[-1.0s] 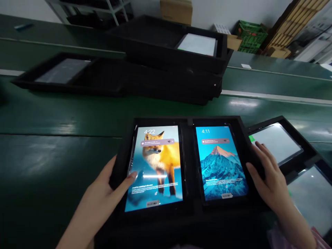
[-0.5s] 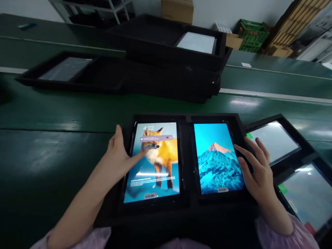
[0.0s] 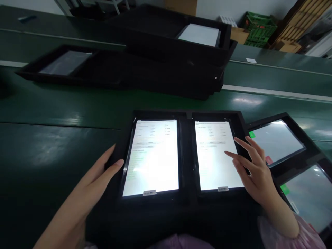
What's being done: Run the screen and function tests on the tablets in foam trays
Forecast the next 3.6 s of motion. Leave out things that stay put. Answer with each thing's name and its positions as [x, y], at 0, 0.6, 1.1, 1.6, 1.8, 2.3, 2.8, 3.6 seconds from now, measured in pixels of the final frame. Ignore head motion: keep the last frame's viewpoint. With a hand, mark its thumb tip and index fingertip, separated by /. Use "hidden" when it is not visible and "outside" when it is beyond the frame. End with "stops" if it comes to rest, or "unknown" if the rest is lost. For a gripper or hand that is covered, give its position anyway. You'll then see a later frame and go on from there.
left hand: [120, 156]/[116, 146] [153, 181]/[122, 152] [155, 164]/[111, 147] unknown
right hand: [233, 160]/[224, 154] [234, 178]/[224, 171] [239, 183]/[228, 181] [239, 185]/[229, 183] [242, 180]/[234, 174] [241, 182]/[231, 179] [224, 189]/[215, 186] [219, 187]/[211, 185]

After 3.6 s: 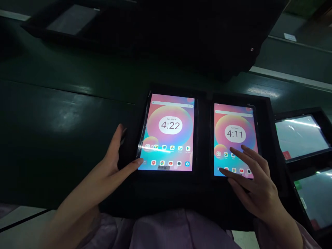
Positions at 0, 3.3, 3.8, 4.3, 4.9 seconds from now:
right hand: [230, 175]/[221, 171] [264, 138]/[251, 136] [258, 137]/[246, 135] [227, 139]/[216, 133] [192, 124]/[184, 122]

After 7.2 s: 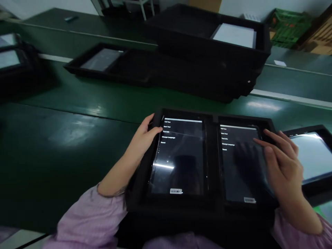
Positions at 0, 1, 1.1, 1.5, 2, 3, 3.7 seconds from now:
left hand: [162, 126]/[158, 113] [163, 124]/[159, 112] [163, 123]/[159, 112] [160, 124]/[157, 111] [167, 127]/[157, 111] [167, 118]/[159, 111] [162, 135]/[158, 127]
right hand: [266, 147]/[251, 138] [245, 154]/[233, 150] [240, 157]/[229, 152] [248, 153]/[236, 154] [253, 152]/[238, 152] [243, 143]/[235, 135] [248, 151]/[237, 149]

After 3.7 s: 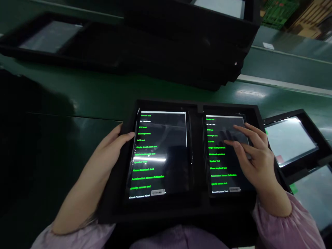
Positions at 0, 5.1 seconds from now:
left hand: [136, 132]/[133, 122] [167, 150]/[173, 140]

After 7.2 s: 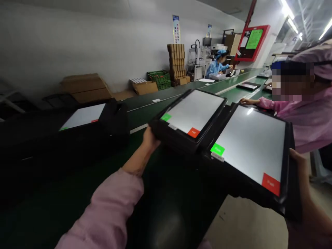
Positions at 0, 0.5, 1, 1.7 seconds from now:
black foam tray holding two tablets: [220, 133] [220, 128] [214, 126] hidden
left hand: [155, 116]/[162, 120] [169, 121]/[172, 125] outside outside

